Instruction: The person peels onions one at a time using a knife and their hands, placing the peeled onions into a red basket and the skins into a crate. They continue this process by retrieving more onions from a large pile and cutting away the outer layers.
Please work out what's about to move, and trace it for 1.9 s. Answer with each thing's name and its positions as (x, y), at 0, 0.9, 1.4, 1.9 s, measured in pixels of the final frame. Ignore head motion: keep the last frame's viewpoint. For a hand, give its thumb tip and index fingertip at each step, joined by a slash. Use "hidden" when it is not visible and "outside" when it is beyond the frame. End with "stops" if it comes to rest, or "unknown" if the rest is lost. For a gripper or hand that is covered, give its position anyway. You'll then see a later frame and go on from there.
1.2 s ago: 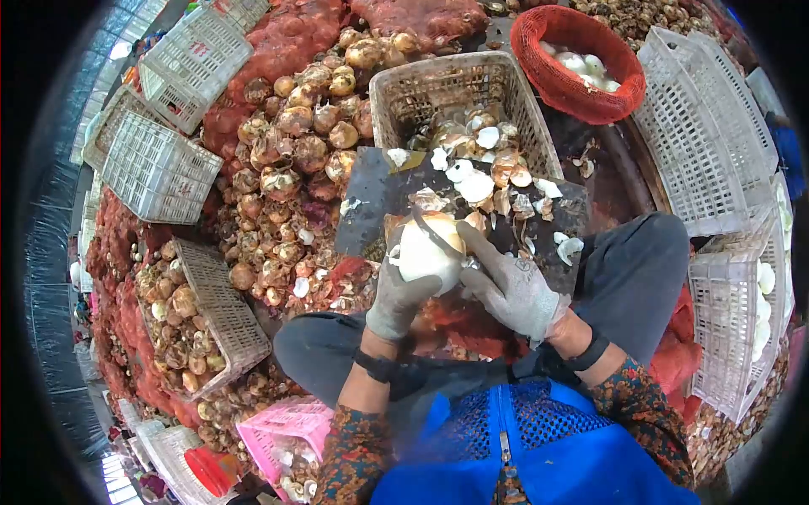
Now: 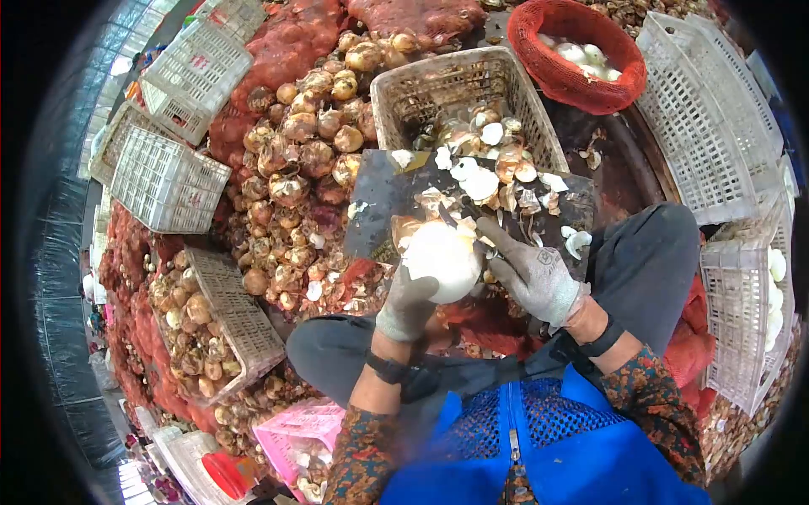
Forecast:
curved peeling knife: (473, 242) (484, 269) (484, 265) (508, 234)
left hand: (431, 284)/(444, 234) (453, 286)/(420, 219) (459, 296)/(423, 223) (448, 293)/(439, 234)
right hand: (496, 266)/(487, 220) (518, 291)/(501, 270) (509, 282)/(495, 258) (516, 238)/(490, 245)

